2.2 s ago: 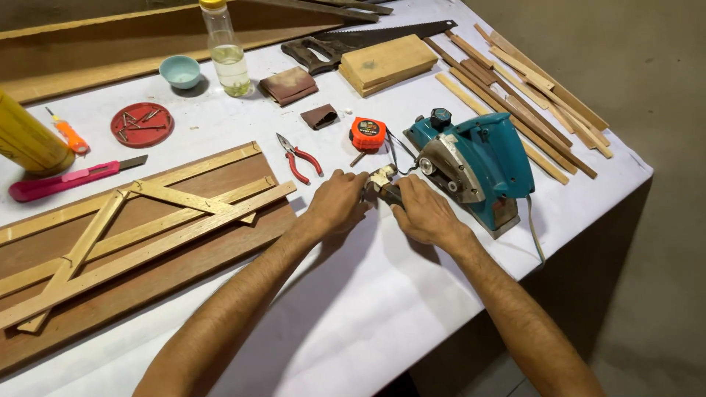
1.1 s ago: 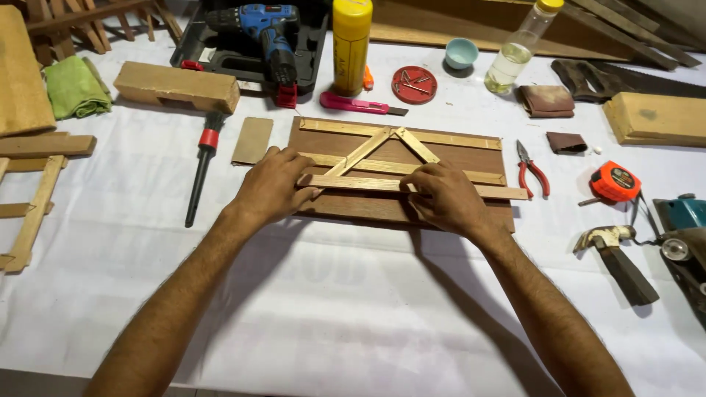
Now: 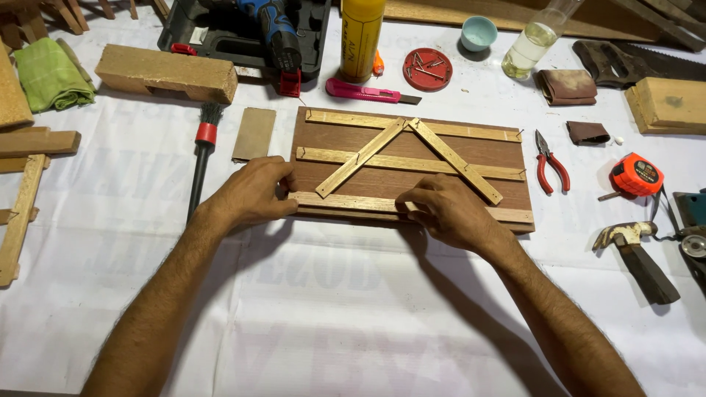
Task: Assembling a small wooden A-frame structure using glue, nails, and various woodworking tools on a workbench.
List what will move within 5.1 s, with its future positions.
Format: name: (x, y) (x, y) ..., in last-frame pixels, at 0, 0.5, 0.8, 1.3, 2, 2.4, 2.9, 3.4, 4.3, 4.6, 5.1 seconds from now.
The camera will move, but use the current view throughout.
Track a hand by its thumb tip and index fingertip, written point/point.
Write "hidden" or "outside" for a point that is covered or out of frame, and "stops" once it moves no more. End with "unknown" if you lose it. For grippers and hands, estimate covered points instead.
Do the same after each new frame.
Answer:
long pale wooden strip: (410, 207) (413, 204) (411, 204) (398, 198) (390, 199) (391, 201) (392, 195) (394, 195) (411, 193) (407, 195) (406, 196)
left hand: (290, 202)/(285, 193) (290, 195)/(288, 190) (294, 190)/(293, 177) (456, 202)/(451, 186) (486, 213)/(469, 199) (481, 216)/(462, 202) (483, 213)/(468, 199) (488, 213)/(473, 199) (301, 192)/(294, 172) (296, 192)/(292, 176) (298, 178)/(295, 159)
right hand: (408, 218)/(400, 203) (408, 210)/(401, 199) (413, 210)/(405, 198) (533, 207)/(538, 184) (529, 212)/(528, 198) (528, 211)/(527, 198) (527, 214)/(528, 203) (531, 213)/(530, 202) (376, 199)/(372, 184) (375, 199)/(372, 184) (431, 167)/(425, 152)

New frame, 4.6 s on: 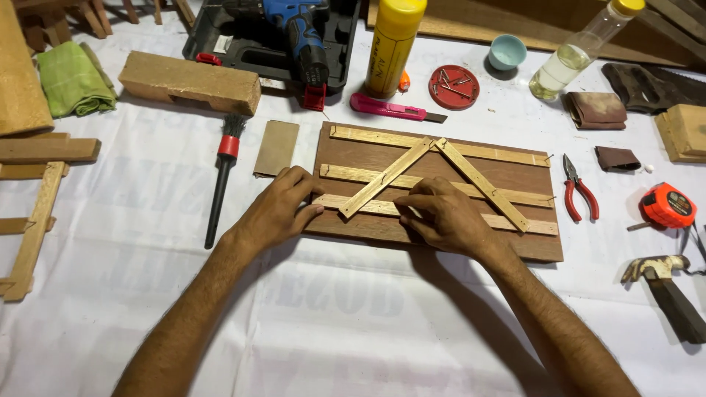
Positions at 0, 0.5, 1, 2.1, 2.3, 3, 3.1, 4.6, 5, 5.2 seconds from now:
small metal nail: hidden hidden hidden hidden hidden hidden hidden (615, 117) (691, 173) (688, 198)
left hand: (324, 209)/(320, 192) (327, 196)/(325, 176) (390, 146)/(387, 125) (448, 85)/(447, 82) (449, 85)/(446, 85) (467, 94)/(459, 92) (468, 94)/(462, 93) (617, 113)/(613, 112) (691, 170)/(686, 170) (685, 200)/(686, 192)
right hand: (403, 219)/(400, 203) (466, 191)/(460, 175) (573, 148)/(572, 133) (480, 92)/(478, 90) (479, 93)/(477, 90) (490, 90)/(487, 87) (490, 92)/(487, 89) (608, 127)/(594, 136) outside (696, 275)/outside

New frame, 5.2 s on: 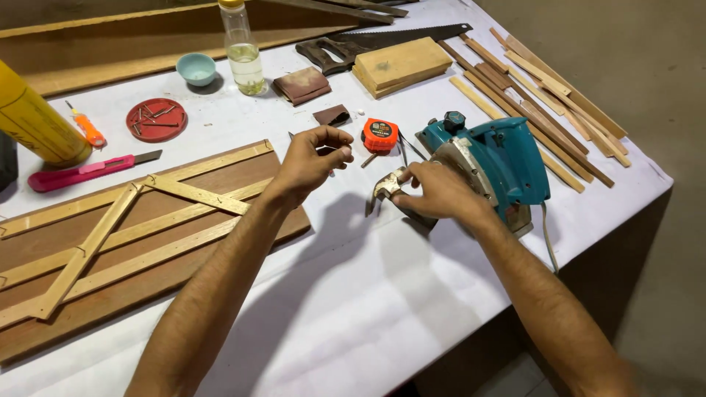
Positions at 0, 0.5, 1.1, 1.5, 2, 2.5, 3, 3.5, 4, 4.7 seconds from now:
claw hammer with black handle: (406, 203) (421, 168) (322, 163) (317, 166) (304, 174) (296, 188) (300, 185) (298, 200) (339, 189) (395, 204)
small metal nail: (349, 148) (322, 144) (256, 199) (262, 210) stops
left hand: (350, 150)/(351, 142) (324, 149)/(329, 136) (260, 202)/(262, 200) (266, 211)/(265, 211) (271, 215)/(267, 216) (271, 217)/(266, 217) (249, 218)/(250, 206) (250, 216)/(250, 206) (265, 213)/(256, 201) (374, 240)/(371, 196)
right hand: (395, 196)/(403, 180) (409, 178)/(419, 172) (318, 171)/(333, 182) (311, 174)/(321, 181) (299, 189)/(306, 186) (287, 203)/(299, 198) (289, 198)/(299, 193) (290, 215)/(303, 208) (335, 197)/(343, 195) (387, 214)/(399, 201)

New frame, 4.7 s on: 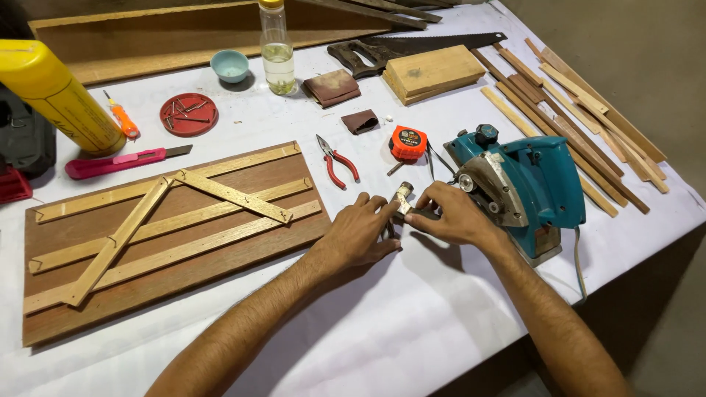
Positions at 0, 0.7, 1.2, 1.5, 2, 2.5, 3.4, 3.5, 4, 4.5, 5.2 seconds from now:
orange tape measure: (408, 143) (404, 139) (326, 159) (193, 227) (286, 223) (311, 207) (314, 211) (315, 211) (315, 217) (323, 201) (404, 130)
left hand: (396, 248)/(395, 202) (376, 174)/(371, 142) (301, 160)/(310, 148) (170, 233)/(169, 232) (101, 288)/(92, 287) (105, 286)/(99, 281) (111, 285)/(107, 281) (110, 285)/(109, 281) (100, 277)/(93, 268) (275, 207)/(274, 194) (376, 169)/(374, 156)
right hand: (411, 222)/(423, 209) (390, 158)/(407, 123) (305, 166)/(323, 131) (167, 247)/(186, 201) (290, 227)/(287, 215) (315, 216)/(309, 207) (313, 220)/(309, 214) (314, 218)/(311, 214) (309, 224)/(314, 210) (307, 221)/(309, 179) (386, 143)/(404, 116)

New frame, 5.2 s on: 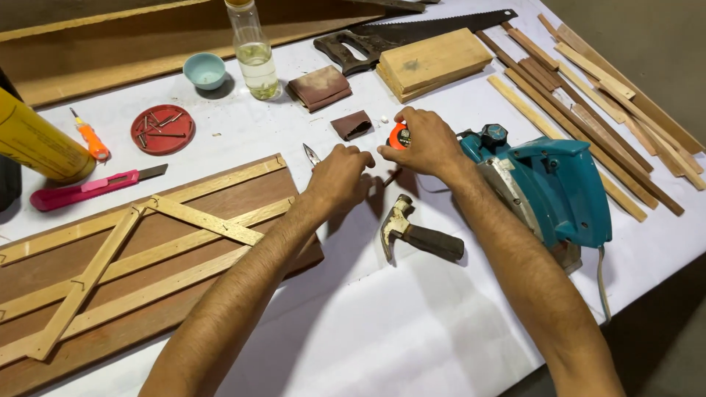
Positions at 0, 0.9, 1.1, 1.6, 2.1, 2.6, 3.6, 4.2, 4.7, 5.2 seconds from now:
claw hammer with black handle: (417, 236) (422, 232) (422, 214) (319, 219) (302, 223) (312, 220) (351, 240) stops
orange tape measure: (402, 137) (415, 149) stops
left hand: (371, 184)/(369, 169) (342, 206)/(335, 180) (311, 216)/(305, 186) (246, 240)/(232, 227) (247, 240)/(229, 228) (247, 240)/(231, 227) (84, 293)/(68, 282) (69, 331)/(55, 325) (75, 330)/(56, 327) (252, 247)/(241, 229)
right hand: (382, 153)/(401, 121) (426, 263)/(427, 228) (429, 238)/(429, 219) (313, 237)/(320, 237) (298, 244)/(305, 236) (306, 237)/(317, 228) (187, 276)/(199, 258) (91, 293)/(81, 278) (94, 289)/(85, 274) (276, 222)/(276, 195)

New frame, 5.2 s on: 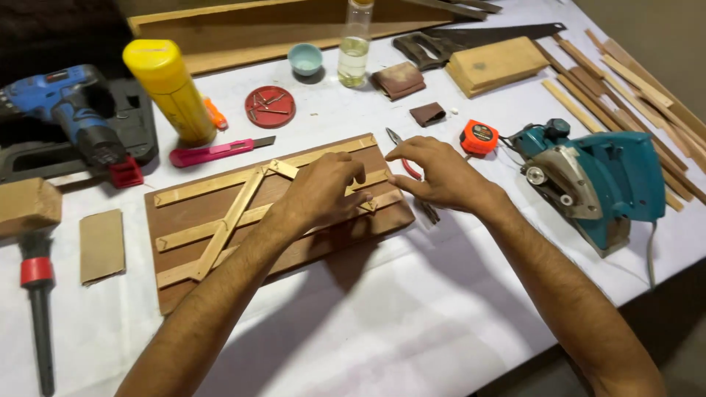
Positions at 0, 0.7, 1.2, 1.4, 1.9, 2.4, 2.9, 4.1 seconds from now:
claw hammer with black handle: (428, 210) (448, 175) (286, 191) (264, 189) (226, 210) (267, 182) (426, 172) (472, 203)
left hand: (369, 200)/(357, 185) (429, 202)/(431, 176) (266, 217)/(249, 168) (211, 229)/(184, 187) (211, 245)/(206, 234) (213, 239)/(199, 230) (375, 172)/(364, 157) (428, 112)/(425, 91)
right hand: (392, 179)/(389, 157) (441, 191)/(449, 177) (286, 202)/(295, 200) (259, 200)/(277, 211) (222, 216)/(228, 214) (257, 193)/(271, 200) (423, 178)/(429, 174) (442, 102)/(440, 93)

